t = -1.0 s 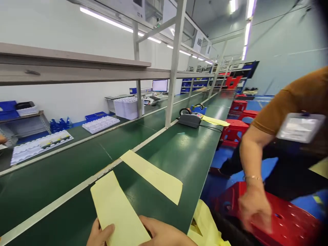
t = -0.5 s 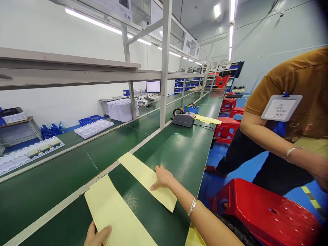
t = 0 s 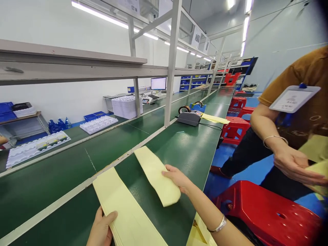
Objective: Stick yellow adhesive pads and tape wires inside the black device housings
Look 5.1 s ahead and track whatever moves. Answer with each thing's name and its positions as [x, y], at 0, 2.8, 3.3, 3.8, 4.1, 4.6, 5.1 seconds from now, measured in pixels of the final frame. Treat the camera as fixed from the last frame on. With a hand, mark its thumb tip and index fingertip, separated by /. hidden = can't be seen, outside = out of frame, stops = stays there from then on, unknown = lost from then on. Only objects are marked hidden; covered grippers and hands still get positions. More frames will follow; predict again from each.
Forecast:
stack of yellow adhesive sheets: [126, 213] [121, 214] [140, 211] stops
single yellow backing sheet: [157, 175] hidden hidden outside [109, 241] [105, 241] outside
small black adhesive pad with yellow backing: hidden hidden [89, 214] [90, 209] [95, 189] [134, 144] outside
right hand: [157, 169]/[157, 170] [110, 206]/[112, 203] [134, 201]/[132, 187] [94, 215]/[96, 213] [92, 185]/[97, 185] [140, 142]/[143, 146] outside

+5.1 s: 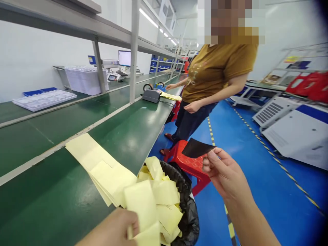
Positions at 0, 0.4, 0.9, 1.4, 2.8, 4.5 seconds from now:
stack of yellow adhesive sheets: [100, 167] [100, 167] [100, 167] [100, 167] [100, 167] [99, 161]
single yellow backing sheet: [142, 212] [183, 181] [183, 181] [183, 181] [183, 181] hidden
small black adhesive pad with yellow backing: [197, 148] [177, 179] [128, 185] [123, 173] [118, 170] hidden
left hand: [145, 239]/[147, 232] [164, 185]/[165, 187] [121, 174]/[113, 187] [103, 162]/[97, 170] [114, 168]/[111, 176] [91, 166]/[94, 168]
right hand: [209, 152]/[209, 154] [190, 182]/[192, 179] [139, 192]/[138, 191] [127, 176]/[126, 172] [118, 182]/[118, 176] [110, 166]/[113, 157]

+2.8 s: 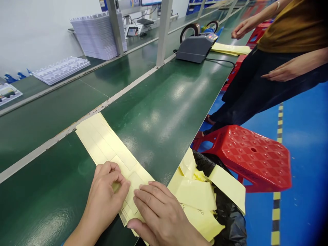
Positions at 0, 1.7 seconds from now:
left hand: [128, 179]/[124, 190] [87, 183]/[102, 170]
right hand: [130, 223]/[132, 202] [123, 173]/[129, 153]

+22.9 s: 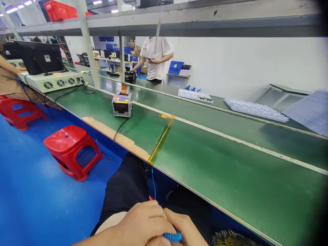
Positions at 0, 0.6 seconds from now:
blue anti-static wrist strap with cord: [173, 236] [176, 148]
left hand: [172, 241]/[178, 236] [163, 141]/[162, 140]
right hand: [162, 233]/[159, 232] [207, 133]/[210, 124]

